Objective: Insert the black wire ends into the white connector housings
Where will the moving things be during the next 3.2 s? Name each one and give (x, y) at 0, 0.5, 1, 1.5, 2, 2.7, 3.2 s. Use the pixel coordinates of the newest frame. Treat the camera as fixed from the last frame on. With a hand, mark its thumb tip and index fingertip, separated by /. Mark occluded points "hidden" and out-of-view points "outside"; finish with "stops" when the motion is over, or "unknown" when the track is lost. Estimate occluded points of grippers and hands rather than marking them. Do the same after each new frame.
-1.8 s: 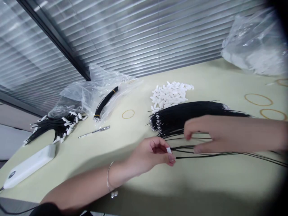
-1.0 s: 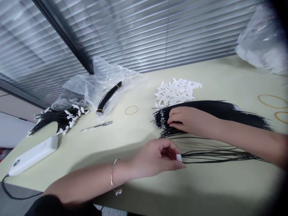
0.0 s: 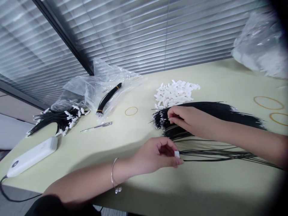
white connector housing with black wires: (177, 154) (166, 135) (169, 139) stops
black wire: (173, 123) (183, 152) (178, 144) (178, 144) (177, 144) (175, 144) (174, 144)
left hand: (190, 168)/(176, 155) (174, 139)/(168, 135) (175, 141)/(171, 137) stops
right hand: (170, 118)/(171, 121) (187, 147)/(196, 159) (186, 148)/(193, 156) (184, 146)/(192, 153) (186, 145)/(192, 154) (183, 144)/(185, 153) (175, 144)/(179, 154)

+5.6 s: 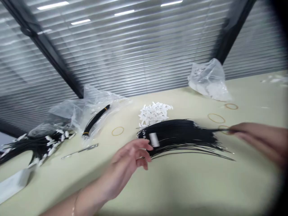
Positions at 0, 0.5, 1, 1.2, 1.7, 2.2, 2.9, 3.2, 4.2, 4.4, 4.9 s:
white connector housing: hidden hidden hidden hidden (160, 139) (150, 168) (159, 191) (160, 190) (158, 187) (155, 175) (147, 158)
small bunch of black wires: hidden hidden hidden hidden hidden hidden hidden hidden hidden (152, 138) (156, 148)
left hand: (135, 149)/(146, 145) (161, 173)/(161, 176) (162, 176)/(162, 180) (161, 179)/(162, 182) (155, 167)/(152, 153) (156, 175)/(149, 169) (167, 210)/(166, 198) (168, 213)/(166, 197) (165, 204)/(164, 192) (162, 185)/(160, 179) (153, 162)/(152, 156)

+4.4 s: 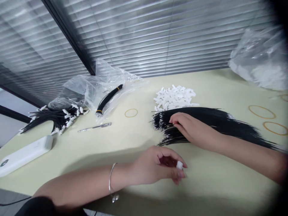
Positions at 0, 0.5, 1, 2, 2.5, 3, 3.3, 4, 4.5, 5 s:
white connector housing: (180, 166) (170, 145) (172, 151) stops
small bunch of black wires: (172, 125) (180, 136) (180, 149) (181, 153) (180, 151) (181, 152) (180, 151) (179, 150) (182, 152) (181, 154)
left hand: (191, 179)/(185, 170) (179, 152)/(175, 144) (180, 157)/(170, 151) (183, 163)/(172, 155) (182, 160)/(173, 153) (183, 161)/(173, 155) (183, 160)/(172, 154) (181, 159)/(172, 154) (182, 160)/(172, 154) (183, 162)/(172, 155)
right hand: (176, 123)/(174, 128) (182, 134)/(188, 145) (185, 150)/(191, 159) (186, 155)/(191, 164) (188, 153)/(193, 161) (185, 155)/(193, 162) (184, 156)/(191, 163) (178, 147)/(182, 160) (189, 150)/(197, 161) (189, 152)/(195, 163)

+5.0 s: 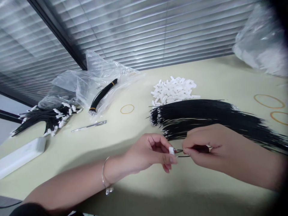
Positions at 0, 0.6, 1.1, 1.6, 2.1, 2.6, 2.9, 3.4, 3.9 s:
white connector housing: (171, 151) (173, 153) (175, 155) (174, 156) (174, 157) (163, 138) (164, 139) (170, 145) (169, 144)
small bunch of black wires: (180, 152) (181, 153) (182, 153) (180, 156) (179, 159) (175, 143) (176, 145) (180, 148) (180, 148)
left hand: (183, 163)/(171, 154) (186, 167)/(172, 157) (190, 170)/(174, 159) (193, 176)/(173, 160) (189, 179)/(173, 160) (171, 141)/(161, 139) (174, 145)/(165, 141) (182, 154)/(170, 149) (182, 154)/(170, 148)
right hand: (190, 150)/(197, 162) (189, 151)/(198, 162) (188, 149)/(199, 160) (186, 154)/(195, 165) (185, 157)/(192, 169) (183, 146)/(178, 147) (194, 145)/(182, 149) (188, 142)/(187, 152) (188, 145)/(188, 155)

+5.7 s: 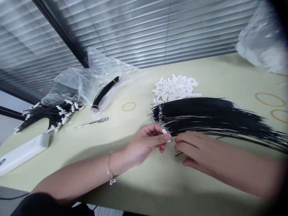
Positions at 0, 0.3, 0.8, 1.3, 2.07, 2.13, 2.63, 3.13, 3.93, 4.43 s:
white connector housing: (166, 133) (166, 133) (168, 137) (169, 139) (171, 140) (171, 141) (174, 145) (180, 164) (180, 158) (179, 157)
small bunch of black wires: (177, 147) (179, 150) (185, 140) (179, 140) (178, 140) (177, 141) (178, 145) (204, 158) (214, 150) (216, 149)
left hand: (174, 137)/(164, 136) (174, 137)/(164, 136) (178, 143)/(167, 140) (182, 147)/(168, 142) (184, 151)/(169, 144) (184, 151)/(169, 144) (190, 158)/(171, 150) (190, 181)/(179, 169) (193, 179)/(178, 164) (191, 174)/(177, 161)
right hand: (184, 155)/(181, 160) (196, 150)/(183, 158) (189, 146)/(176, 140) (185, 138)/(184, 145) (187, 137)/(183, 146) (186, 137)/(183, 146) (188, 147)/(189, 155) (202, 152)/(193, 139) (169, 112)/(170, 117) (165, 111)/(165, 114)

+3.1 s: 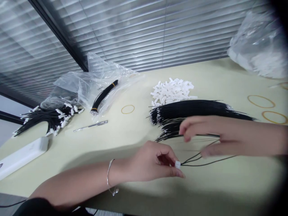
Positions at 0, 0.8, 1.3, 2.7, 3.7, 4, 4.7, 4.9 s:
white connector housing: (178, 164) (178, 159) (177, 158) (174, 149) (167, 138) (166, 137) (169, 142) (170, 143)
small bunch of black wires: (200, 158) (209, 150) (210, 149) (208, 146) hidden hidden hidden hidden
small bunch of black wires: hidden hidden hidden (161, 107) (175, 143) (175, 140) (177, 146) (177, 148)
left hand: (187, 180)/(177, 169) (190, 179)/(176, 164) (188, 173)/(175, 162) (185, 159)/(172, 153) (172, 140)/(169, 133) (172, 139)/(169, 136) (175, 144)/(171, 139) (177, 145)/(170, 140)
right hand: (198, 152)/(190, 140) (167, 114)/(168, 119) (163, 113)/(163, 116) (166, 107)/(164, 110) (179, 146)/(184, 151) (181, 143)/(183, 148) (184, 148)/(187, 153) (185, 150)/(188, 154)

